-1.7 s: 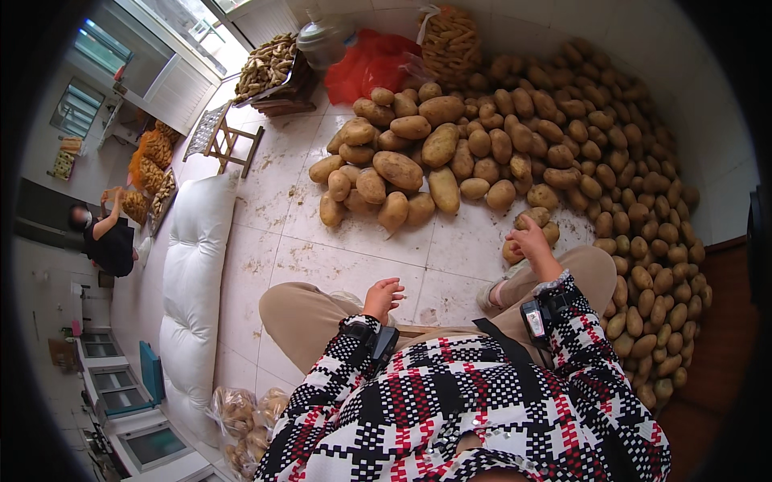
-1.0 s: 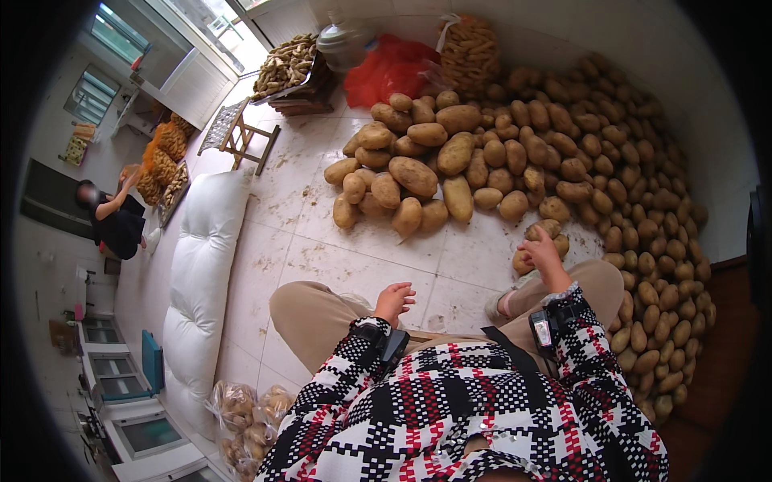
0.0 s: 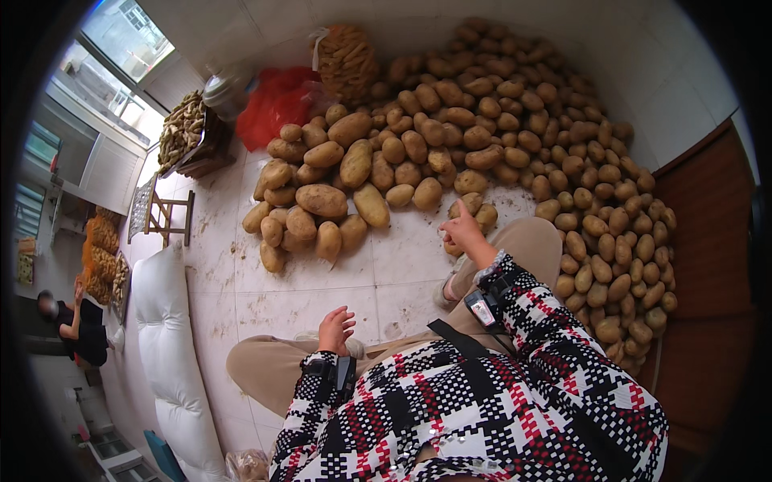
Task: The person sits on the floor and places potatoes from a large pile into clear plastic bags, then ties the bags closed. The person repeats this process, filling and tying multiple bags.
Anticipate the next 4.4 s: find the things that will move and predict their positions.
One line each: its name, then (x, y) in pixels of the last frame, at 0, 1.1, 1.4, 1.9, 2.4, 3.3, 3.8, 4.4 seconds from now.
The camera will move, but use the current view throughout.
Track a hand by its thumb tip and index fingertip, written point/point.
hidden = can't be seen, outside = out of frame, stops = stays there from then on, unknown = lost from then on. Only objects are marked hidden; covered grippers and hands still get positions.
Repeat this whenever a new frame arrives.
right hand: (442, 225)/(458, 201) (452, 219)/(460, 199) (451, 219)/(460, 199) (449, 221)/(458, 201) (448, 221)/(456, 203) (444, 225)/(447, 211) (442, 226)/(440, 229) (432, 229)/(434, 237)

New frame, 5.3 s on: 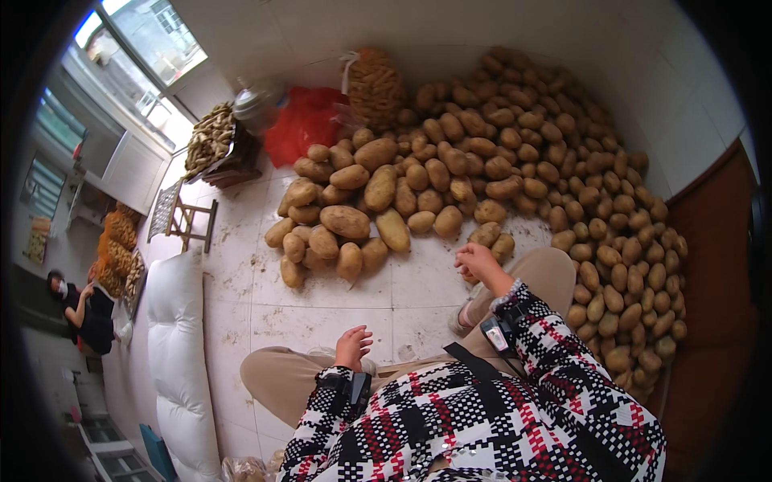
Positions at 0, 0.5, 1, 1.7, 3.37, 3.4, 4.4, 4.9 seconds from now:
clear plastic bag: hidden hidden hidden hidden (533, 378) (533, 379) (527, 381) (552, 380)
left hand: (363, 331)/(365, 326) (365, 328)/(368, 324) (348, 313)/(351, 306) (298, 320)/(302, 311) (323, 309)/(329, 310) (323, 309)/(329, 310) (346, 300)/(351, 300) (363, 295)/(369, 293)
right hand: (457, 254)/(457, 256) (463, 254)/(460, 255) (458, 253)/(458, 259) (506, 219)/(502, 222) (528, 382)/(540, 394) (527, 385)/(540, 397) (532, 404)/(532, 404) (579, 388)/(576, 393)

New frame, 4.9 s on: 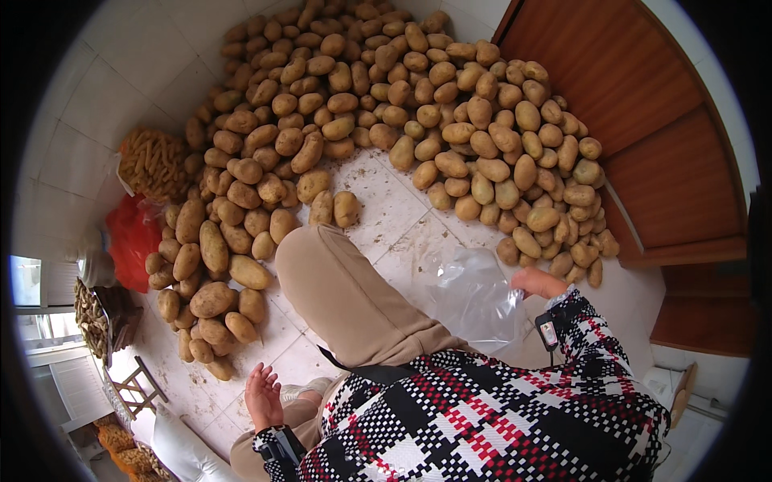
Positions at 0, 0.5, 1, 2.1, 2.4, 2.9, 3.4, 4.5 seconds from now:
clear plastic bag: (478, 298) (492, 276) (329, 266) (220, 419) (246, 434) (260, 415) (308, 389) (314, 395)
left hand: (255, 372)/(259, 364) (249, 351)/(255, 337) (260, 335)/(274, 308) (177, 435)/(179, 428) (198, 440)/(202, 434) (219, 423)/(196, 416) (311, 387)/(288, 372) (313, 381)/(314, 377)
right hand: (511, 285)/(513, 291) (534, 226)/(514, 228) (377, 264)/(360, 262) (253, 356)/(233, 336) (260, 393)/(207, 365) (240, 380)/(249, 377) (283, 402)/(283, 395) (300, 405)/(302, 399)

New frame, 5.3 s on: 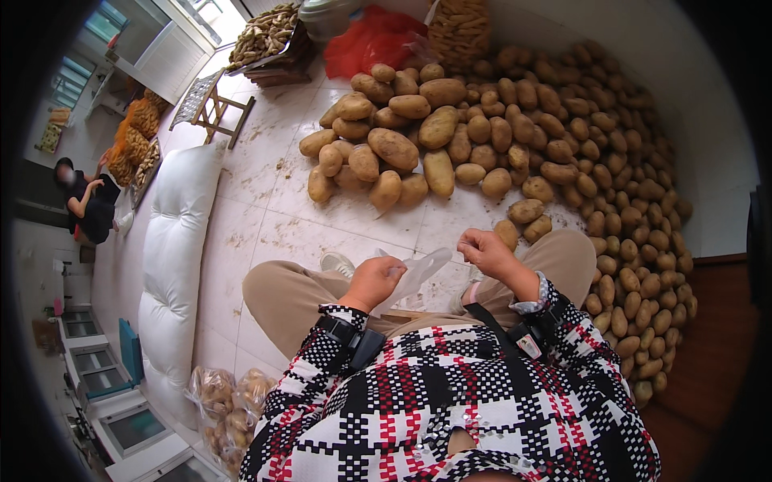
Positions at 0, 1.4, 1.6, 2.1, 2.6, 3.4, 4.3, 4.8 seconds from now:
clear plastic bag: (416, 280) (416, 280) (419, 283) (428, 278) (441, 281) (435, 220) (434, 242) (406, 240)
left hand: (404, 270)/(402, 269) (403, 268)/(400, 263) (404, 266)/(403, 258) (424, 269)/(413, 262) (428, 273)/(422, 269) (328, 248)/(328, 256) (413, 251)/(409, 225) (344, 225)/(349, 221)
right hand: (458, 249)/(461, 250) (434, 269)/(434, 260) (432, 266)/(434, 263) (429, 251)/(440, 252) (423, 263)/(431, 265) (533, 189)/(537, 199) (448, 219)/(444, 223) (496, 205)/(495, 200)

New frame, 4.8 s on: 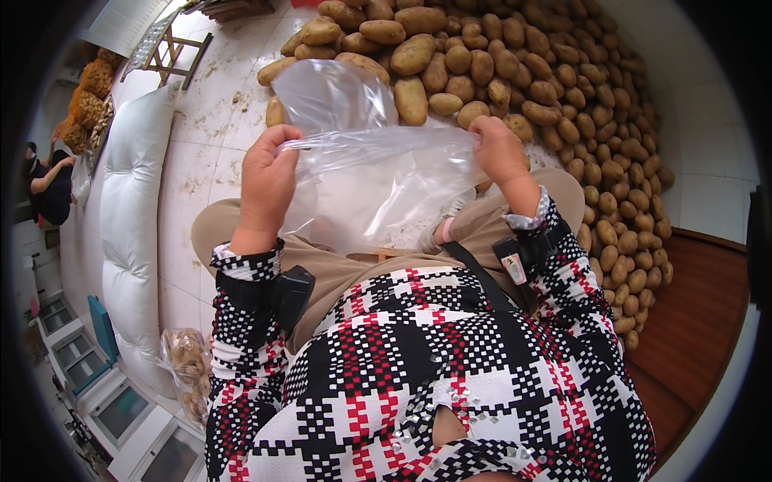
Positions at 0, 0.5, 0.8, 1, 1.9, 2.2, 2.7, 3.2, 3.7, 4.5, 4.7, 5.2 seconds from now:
clear plastic bag: (372, 169) (383, 176) (414, 178) (414, 167) (397, 194) (402, 187) (405, 178) (411, 170) (412, 178) (413, 180) stops
left hand: (296, 152)/(302, 146) (313, 151)/(317, 148) (376, 162)/(394, 154) (402, 198)/(413, 171) (330, 177)/(345, 171) (335, 174)/(350, 174) (342, 170)/(357, 169) (346, 166)/(359, 164) (341, 177)/(356, 175) (336, 178)/(350, 175) (336, 179)/(351, 177) (337, 183)/(354, 180)
right hand: (477, 135)/(476, 129) (470, 138)/(481, 113) (381, 171)/(375, 158) (362, 199)/(348, 177) (435, 217)/(430, 203) (443, 218)/(436, 204) (446, 213)/(434, 208) (436, 205)/(439, 205) (443, 211)/(436, 202) (442, 199)/(435, 172) (442, 200)/(437, 177) (440, 204)/(435, 187)

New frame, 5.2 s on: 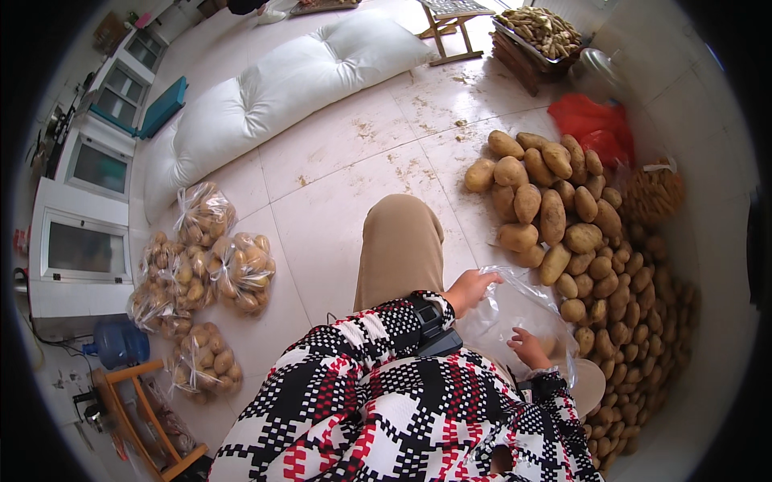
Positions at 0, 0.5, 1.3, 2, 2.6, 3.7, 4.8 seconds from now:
clear plastic bag: (516, 319) (514, 321) (510, 328) (521, 317) (531, 285) (537, 223) (513, 230)
left hand: (496, 275)/(503, 283) (492, 276)/(500, 285) (495, 301)/(494, 303) (506, 281)/(510, 291) (504, 236)/(513, 248) (473, 185)/(492, 192) (454, 185)/(470, 193)
right hand: (508, 343)/(514, 329) (506, 345)/(508, 335) (521, 329)/(541, 317) (546, 318)/(563, 300) (563, 341)/(576, 316) unknown

